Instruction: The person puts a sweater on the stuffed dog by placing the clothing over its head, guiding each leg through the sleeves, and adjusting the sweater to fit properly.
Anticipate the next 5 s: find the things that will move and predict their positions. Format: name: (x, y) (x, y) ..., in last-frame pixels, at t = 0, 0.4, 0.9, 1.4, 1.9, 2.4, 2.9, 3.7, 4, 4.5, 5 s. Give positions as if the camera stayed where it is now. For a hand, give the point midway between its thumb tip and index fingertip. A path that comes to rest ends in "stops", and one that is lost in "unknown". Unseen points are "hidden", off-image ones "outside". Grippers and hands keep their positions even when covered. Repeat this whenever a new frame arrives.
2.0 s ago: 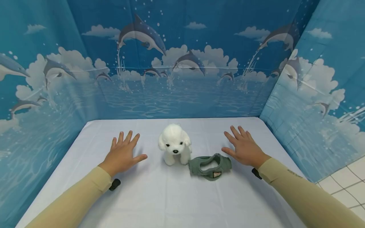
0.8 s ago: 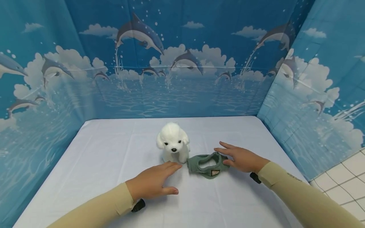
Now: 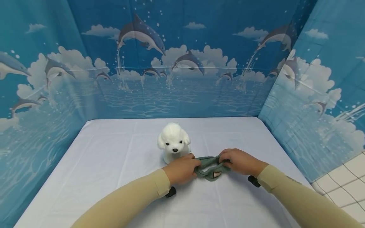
green dog sweater: (210, 168) (211, 159) (184, 137) (174, 136) (174, 143) (175, 148) (175, 152) (176, 155) (176, 157) (175, 155) (186, 146)
left hand: (204, 170) (206, 168) (177, 141) (167, 135) (172, 136) (176, 137) (175, 140) stops
right hand: (227, 165) (227, 154) (201, 133) (189, 133) (184, 132) (182, 135) (185, 138) stops

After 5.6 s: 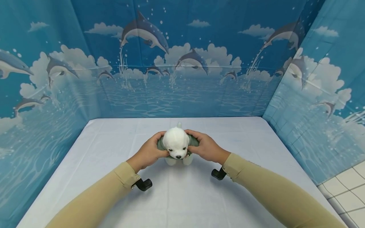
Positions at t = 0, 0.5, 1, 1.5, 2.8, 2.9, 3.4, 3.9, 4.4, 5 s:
white stuffed dog: (177, 146) (176, 146) (176, 148) (176, 147) (176, 146) (176, 146) (183, 147) (179, 146) (175, 147) (175, 157)
green dog sweater: (192, 143) (192, 145) (192, 147) (193, 147) (193, 149) (194, 147) (194, 148) (188, 148) (180, 147) (176, 155)
left hand: (176, 143) (175, 142) (171, 145) (171, 145) (163, 147) (163, 142) (192, 144) (181, 145) (170, 141) (167, 155)
right hand: (190, 139) (190, 139) (191, 142) (192, 143) (197, 149) (197, 148) (199, 147) (198, 148) (198, 149) (198, 153)

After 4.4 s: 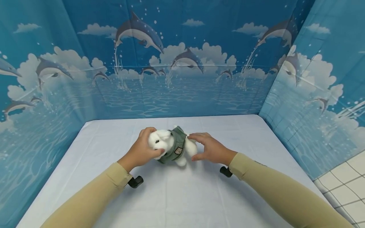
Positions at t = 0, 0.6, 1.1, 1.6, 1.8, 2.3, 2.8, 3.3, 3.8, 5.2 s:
white stuffed dog: (172, 146) (172, 157) (172, 157) (172, 157) (173, 157) (181, 158) (180, 159) (179, 160) stops
green dog sweater: (176, 146) (173, 155) (172, 155) (171, 155) (171, 155) (172, 157) (170, 157) (169, 157) (168, 159) (170, 150)
left hand: (167, 141) (164, 154) (163, 159) (163, 156) (169, 147) (184, 154) (180, 157) (178, 155) (176, 148) (179, 153)
right hand: (195, 148) (194, 152) (194, 153) (193, 153) (193, 153) (192, 153) (192, 155) (186, 154) (181, 152) (180, 147)

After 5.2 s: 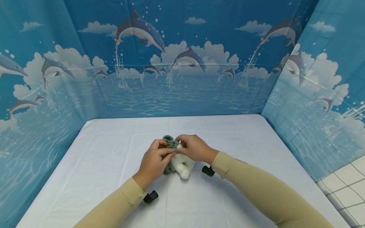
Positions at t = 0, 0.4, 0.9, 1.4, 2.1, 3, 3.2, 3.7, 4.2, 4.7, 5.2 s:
green dog sweater: (171, 150) (171, 148) (172, 148) (172, 148) (174, 148) (174, 151) stops
left hand: (180, 153) (180, 152) (181, 153) (181, 155) (180, 158) (181, 160) (181, 161) stops
right hand: (181, 147) (180, 143) (182, 147) (183, 149) (189, 150) (180, 144) (182, 146) (180, 147) (182, 144) (182, 151) (185, 145)

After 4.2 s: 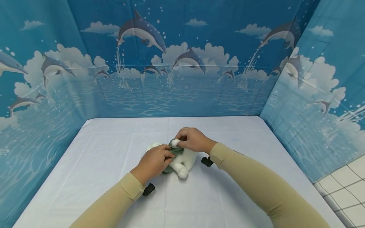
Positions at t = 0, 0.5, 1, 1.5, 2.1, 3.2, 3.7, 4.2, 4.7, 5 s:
white stuffed dog: (180, 160) (180, 163) (180, 160) (179, 160) (179, 159) (179, 162) (179, 161) (179, 150) (180, 155) (180, 156)
green dog sweater: (176, 151) (176, 155) (175, 153) (172, 155) (171, 155) (172, 156) (173, 154) (176, 140) (186, 142) (186, 147)
left hand: (179, 160) (180, 163) (179, 162) (174, 161) (172, 162) (173, 163) (173, 160) (167, 145) (172, 148) (181, 151)
right hand: (181, 144) (181, 151) (185, 145) (186, 142) (188, 141) (179, 148) (180, 149) (190, 139) (197, 151) (195, 162)

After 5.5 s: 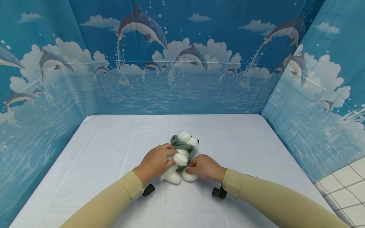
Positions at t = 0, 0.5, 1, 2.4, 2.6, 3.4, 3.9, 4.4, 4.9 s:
white stuffed dog: (181, 158) (181, 159) (180, 164) (175, 164) stops
green dog sweater: (187, 151) (188, 151) (184, 153) (184, 159) (184, 160) (179, 154) stops
left hand: (183, 158) (183, 159) (183, 159) (179, 162) (178, 160) (181, 155) (178, 156) (177, 157) (181, 145)
right hand: (196, 174) (201, 169) (183, 151) (186, 144) (186, 146) (185, 156) stops

